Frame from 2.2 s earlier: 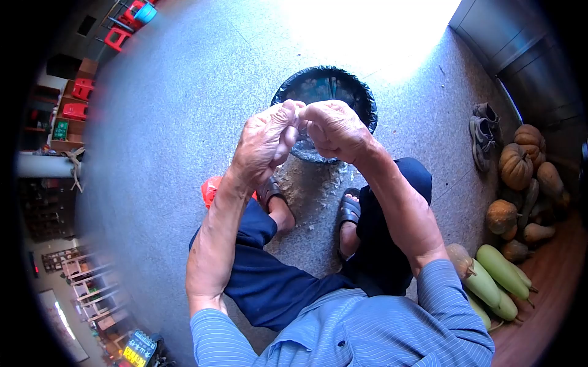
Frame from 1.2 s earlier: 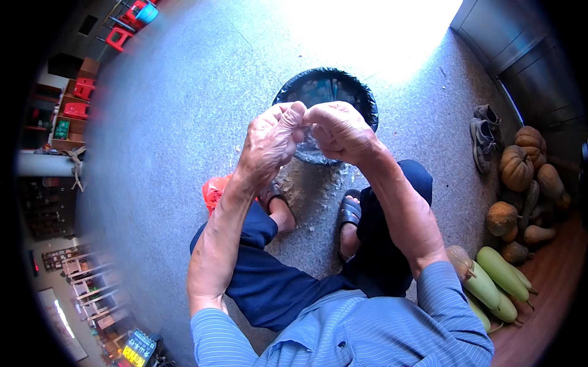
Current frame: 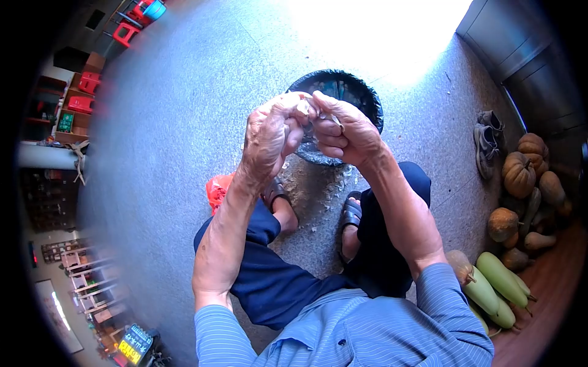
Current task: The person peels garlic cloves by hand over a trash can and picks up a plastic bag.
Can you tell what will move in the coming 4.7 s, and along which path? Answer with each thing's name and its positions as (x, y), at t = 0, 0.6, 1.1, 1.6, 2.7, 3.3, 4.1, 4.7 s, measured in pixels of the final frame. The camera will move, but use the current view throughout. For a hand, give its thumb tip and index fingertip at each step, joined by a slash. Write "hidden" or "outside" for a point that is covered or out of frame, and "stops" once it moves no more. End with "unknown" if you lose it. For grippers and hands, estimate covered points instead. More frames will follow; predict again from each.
handful of garlic cloves: (307, 109) (305, 109) (314, 118) (285, 111) (307, 113) (309, 121) (308, 111) (297, 122)
left hand: (293, 97)/(307, 97) (308, 113)/(303, 99) (309, 112)/(310, 111) (277, 98)/(286, 100) (306, 120)/(302, 125) (299, 112)/(308, 123) (298, 114)/(309, 117) (294, 111)/(303, 122)
right hand: (322, 92)/(317, 114) (318, 100)/(317, 124) (320, 123)/(318, 126) (332, 92)/(325, 108) (314, 117)/(315, 126) (315, 111)/(320, 126) (330, 100)/(331, 111) (309, 111)/(302, 112)

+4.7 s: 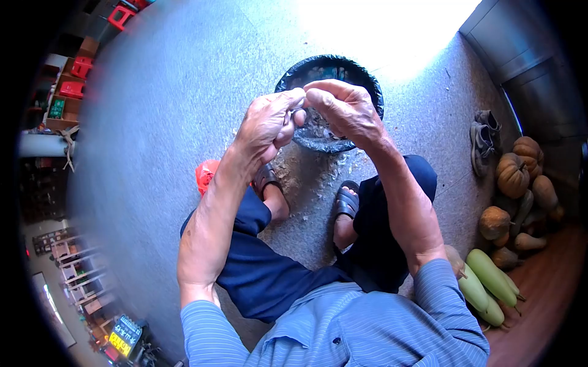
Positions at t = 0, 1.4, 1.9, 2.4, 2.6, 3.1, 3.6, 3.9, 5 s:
handful of garlic cloves: (300, 103) (300, 101) (291, 110) (324, 100) (326, 98) (324, 112) (311, 104) (320, 98) (338, 95)
left hand: (297, 91)/(305, 103) (295, 84)/(300, 111) (295, 88)/(301, 100) (325, 105)/(324, 100) (326, 104)/(328, 103) (318, 114)/(326, 104) (319, 102)/(323, 111) (329, 117)/(319, 110) (347, 90)/(345, 87)
right hand: (314, 92)/(305, 93) (313, 104)/(314, 101) (354, 78)/(330, 85) (335, 92)/(321, 91) (337, 90)/(321, 90) (325, 95)/(317, 88) (319, 94)/(312, 94) (317, 110)/(313, 93) (343, 78)/(334, 90)

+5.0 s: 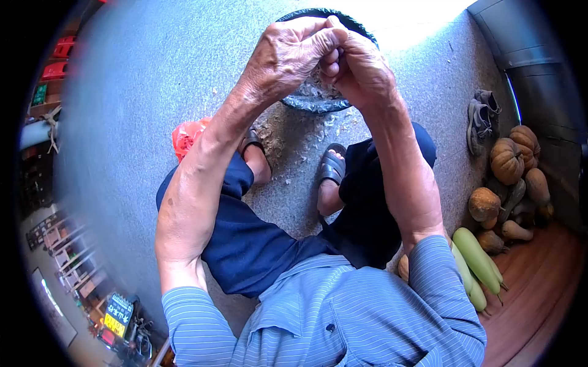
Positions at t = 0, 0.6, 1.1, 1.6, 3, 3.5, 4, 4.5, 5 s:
red plastic bag of garlic: (188, 138) (188, 138) (188, 138) (188, 138) (201, 150) (180, 161) (149, 208) (171, 173) (170, 181)
blue trash can with black liner: (323, 66) (323, 66) (323, 66) (323, 66) (323, 66) (323, 66) (323, 66) (326, 56) (438, 92)
handful of garlic cloves: (331, 44) (262, 47) (124, 102) (193, 173) hidden hidden hidden hidden hidden
left hand: (342, 37)/(340, 36) (265, 23)/(274, 33) (115, 77)/(128, 85) (189, 169)/(194, 173) (186, 144)/(191, 145) (158, 164)/(159, 166) (106, 190)/(109, 198) (133, 170)/(135, 177) (126, 177)/(129, 180)
right hand: (339, 25)/(326, 39) (308, 49)/(325, 28) (316, 41)/(323, 40) (288, 72)/(295, 69) (350, 126)/(355, 114) (351, 149)/(356, 131) (374, 127)/(374, 118) (352, 88)/(352, 90) (445, 128)/(440, 128)

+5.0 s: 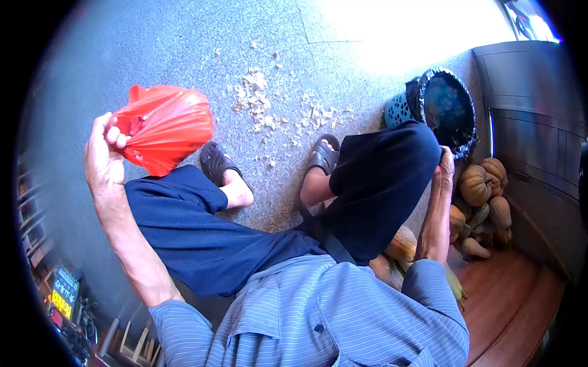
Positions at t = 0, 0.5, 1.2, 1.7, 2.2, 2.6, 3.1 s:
red plastic bag of garlic: (165, 127) (183, 128) (348, 48) (370, 41) (372, 47) (377, 44) (378, 43)
blue trash can with black liner: (439, 112) (447, 126) stops
left hand: (107, 111)/(109, 117) (108, 98)/(113, 107) (398, 0)/(398, 8) outside/(362, 6) outside outside (395, 2)/(400, 2)
right hand: (440, 144)/(436, 143) (445, 159)/(430, 154) (398, 26)/(393, 18) (406, 33)/(401, 33) (412, 55)/(408, 55) (419, 52)/(412, 53) (420, 43)/(414, 44)

